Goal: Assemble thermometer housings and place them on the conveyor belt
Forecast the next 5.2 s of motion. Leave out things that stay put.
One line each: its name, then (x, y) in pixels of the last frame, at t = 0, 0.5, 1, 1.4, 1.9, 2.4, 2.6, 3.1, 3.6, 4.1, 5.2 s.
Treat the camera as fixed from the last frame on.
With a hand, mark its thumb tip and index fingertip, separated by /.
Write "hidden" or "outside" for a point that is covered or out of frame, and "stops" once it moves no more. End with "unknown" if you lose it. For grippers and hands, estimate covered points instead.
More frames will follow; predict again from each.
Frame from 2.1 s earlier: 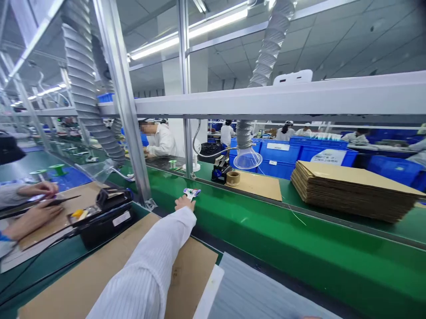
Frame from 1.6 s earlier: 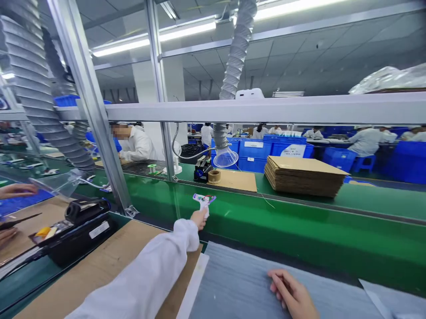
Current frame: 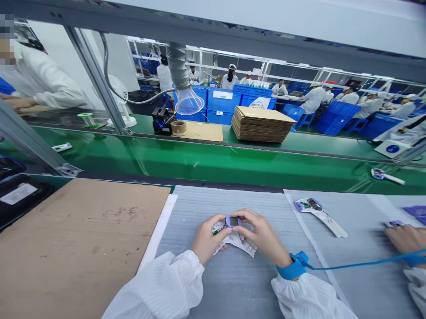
white and purple thermometer housing: (233, 235) (233, 233) (233, 233) (234, 235) (236, 237) (230, 232) (226, 225) (226, 221) (225, 218) stops
left hand: (232, 229)/(232, 221) (233, 227)/(232, 221) (232, 227)/(232, 221) (233, 230)/(235, 221) (234, 232)/(239, 222) (232, 229)/(232, 222) (226, 223)/(225, 217) (225, 226)/(225, 211) (230, 230)/(228, 211) stops
right hand: (234, 227)/(230, 217) (234, 226)/(230, 217) (234, 226)/(231, 219) (239, 220)/(240, 220) (241, 219)/(241, 222) (239, 223)/(237, 225) (237, 225)/(235, 225) (229, 223)/(237, 212) (228, 230)/(234, 216) stops

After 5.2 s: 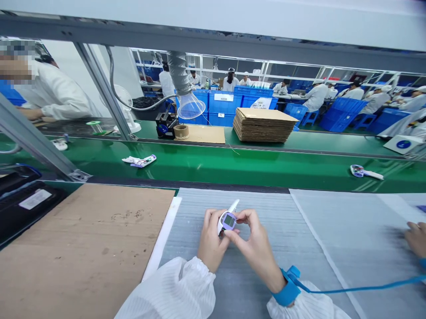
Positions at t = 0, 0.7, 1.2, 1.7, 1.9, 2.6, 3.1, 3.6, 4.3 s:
white and purple thermometer housing: (228, 220) (229, 221) (231, 232) (234, 235) (235, 235) (346, 223) stops
white and purple thermometer housing: (140, 161) (140, 161) (140, 161) (140, 161) (140, 161) (183, 159) (216, 176) (260, 255) (240, 228)
left hand: (234, 228)/(231, 214) (234, 229)/(230, 215) (239, 237)/(239, 226) (241, 242)/(239, 236) (238, 241)/(237, 239) (190, 167)/(190, 163) (214, 174)/(216, 172) (242, 224)/(243, 205) (236, 226)/(234, 219)
right hand: (229, 230)/(238, 220) (228, 231)/(235, 217) (231, 244)/(233, 222) (240, 242)/(235, 231) (239, 240)/(237, 234) unknown

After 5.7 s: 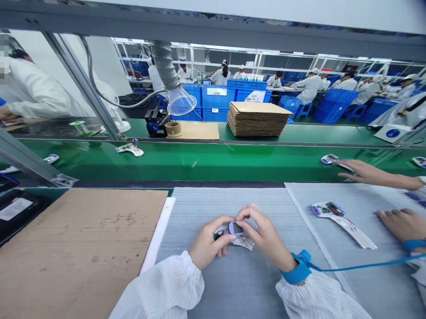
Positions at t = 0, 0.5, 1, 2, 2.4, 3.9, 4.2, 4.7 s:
white and purple thermometer housing: (234, 234) (226, 226) (226, 222) (225, 222) (227, 223) hidden (318, 217) (318, 217)
white and purple thermometer housing: (130, 148) (130, 148) (130, 148) (130, 148) (130, 148) (194, 151) (229, 184) (222, 233)
left hand: (235, 235)/(237, 224) (231, 226)/(231, 217) (227, 225)/(226, 209) (234, 230)/(228, 211) (236, 231)/(230, 214) (194, 152)/(192, 153) (228, 195)/(222, 185) (228, 222)/(227, 216)
right hand: (240, 220)/(239, 225) (239, 224)/(237, 229) (228, 222)/(237, 210) (226, 233)/(230, 213) (225, 237)/(229, 215) unknown

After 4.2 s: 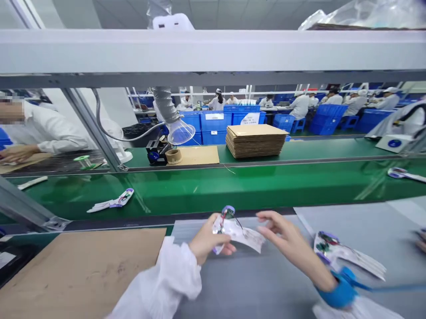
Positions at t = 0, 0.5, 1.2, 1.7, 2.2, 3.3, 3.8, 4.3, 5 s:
white and purple thermometer housing: (234, 232) outside (227, 307) (225, 304) (234, 313) (220, 292) (216, 295) (222, 292) (224, 303)
left hand: (234, 235)/(227, 221) (238, 273)/(236, 262) (237, 279)/(234, 264) (237, 279)/(234, 265) (242, 287)/(243, 271) (227, 275)/(226, 262) (236, 280)/(226, 253) (240, 284)/(231, 257) (240, 291)/(239, 282)
right hand: (259, 229)/(257, 220) (239, 276)/(234, 272) (240, 278)/(233, 266) (241, 277)/(234, 266) (245, 269)/(245, 273) (231, 279)/(241, 263) (231, 285)/(237, 268) (231, 287)/(236, 269) (241, 300)/(233, 269)

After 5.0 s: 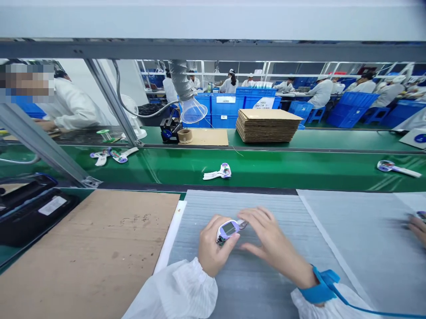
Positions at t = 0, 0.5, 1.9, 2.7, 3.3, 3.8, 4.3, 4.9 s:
white and purple thermometer housing: (230, 230) hidden (343, 233) stops
white and purple thermometer housing: (218, 172) (228, 171) (236, 234) (236, 233) (232, 229) (236, 226) (231, 225) (229, 226)
left hand: (240, 235)/(240, 230) (230, 173)/(226, 166) (237, 228)/(236, 218) (240, 232)/(241, 221) (236, 229)/(237, 221) (240, 232)/(235, 212) (238, 233)/(235, 214) (237, 232)/(233, 216)

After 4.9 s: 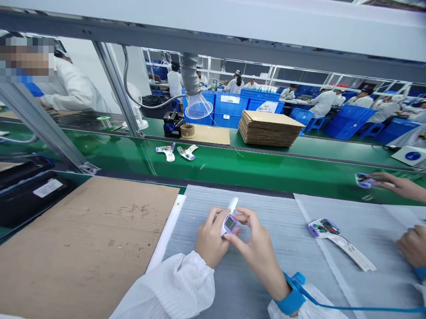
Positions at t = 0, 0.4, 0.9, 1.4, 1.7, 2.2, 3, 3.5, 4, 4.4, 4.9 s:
white and purple thermometer housing: (230, 221) (229, 224) (276, 225) (327, 231) stops
white and purple thermometer housing: (187, 152) (187, 152) (187, 152) (210, 156) (235, 164) (248, 247) (234, 227) (232, 227) (238, 228) (241, 228) (235, 230)
left hand: (236, 227)/(233, 212) (235, 227)/(235, 219) (226, 178)/(229, 171) (206, 159)/(203, 156) (220, 176)/(217, 176) (235, 246)/(233, 217) (232, 228)/(236, 218) (232, 228)/(236, 217) (236, 231)/(240, 219) (237, 233)/(242, 222) (236, 230)/(238, 221)
right hand: (229, 232)/(236, 212) (230, 236)/(235, 213) (307, 228)/(298, 220) (321, 221)/(322, 216) (295, 201)/(294, 193) (240, 226)/(236, 222) (238, 227)/(233, 222) (238, 227)/(233, 219) (242, 221)/(240, 222) (243, 220)/(242, 226) (242, 222)/(238, 228)

